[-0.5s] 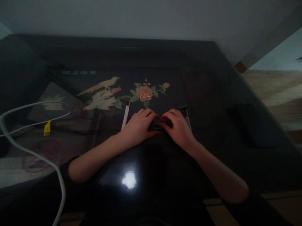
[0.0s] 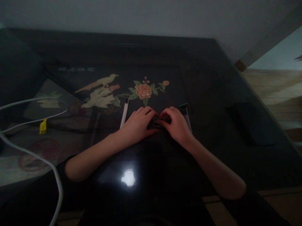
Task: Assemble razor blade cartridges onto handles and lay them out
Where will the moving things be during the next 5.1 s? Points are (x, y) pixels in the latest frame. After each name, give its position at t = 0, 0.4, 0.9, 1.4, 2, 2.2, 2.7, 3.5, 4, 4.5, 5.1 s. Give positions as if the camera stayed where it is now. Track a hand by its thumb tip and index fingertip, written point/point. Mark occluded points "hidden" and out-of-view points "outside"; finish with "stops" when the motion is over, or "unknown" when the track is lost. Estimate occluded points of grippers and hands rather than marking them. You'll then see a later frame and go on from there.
long white razor handle: (123, 121) (123, 121) (123, 121) (123, 121) (123, 123) (124, 124) (163, 127) (167, 121) (168, 121) (169, 121) (171, 122)
clear razor blade cartridge case: (157, 123) (156, 123) (157, 123) (159, 122) (161, 121) (185, 107) (199, 116) (196, 115) (196, 115) (196, 115) hidden
left hand: (157, 129)/(156, 119) (157, 129)/(156, 119) (157, 130)/(157, 119) (137, 112)/(132, 112) (129, 117)/(119, 120) (130, 118)/(120, 121) (168, 120)/(158, 125) (171, 113)/(163, 118) (170, 113)/(162, 119) (171, 114)/(163, 120) (171, 114)/(166, 119)
right hand: (157, 120)/(160, 119) (157, 121)/(160, 119) (159, 118)/(160, 117) (158, 130)/(157, 114) (158, 128)/(158, 116) (180, 115)/(182, 101) (197, 122)/(195, 112) (186, 122)/(192, 130) (184, 122)/(188, 129) (183, 122)/(188, 129) (190, 113)/(197, 115)

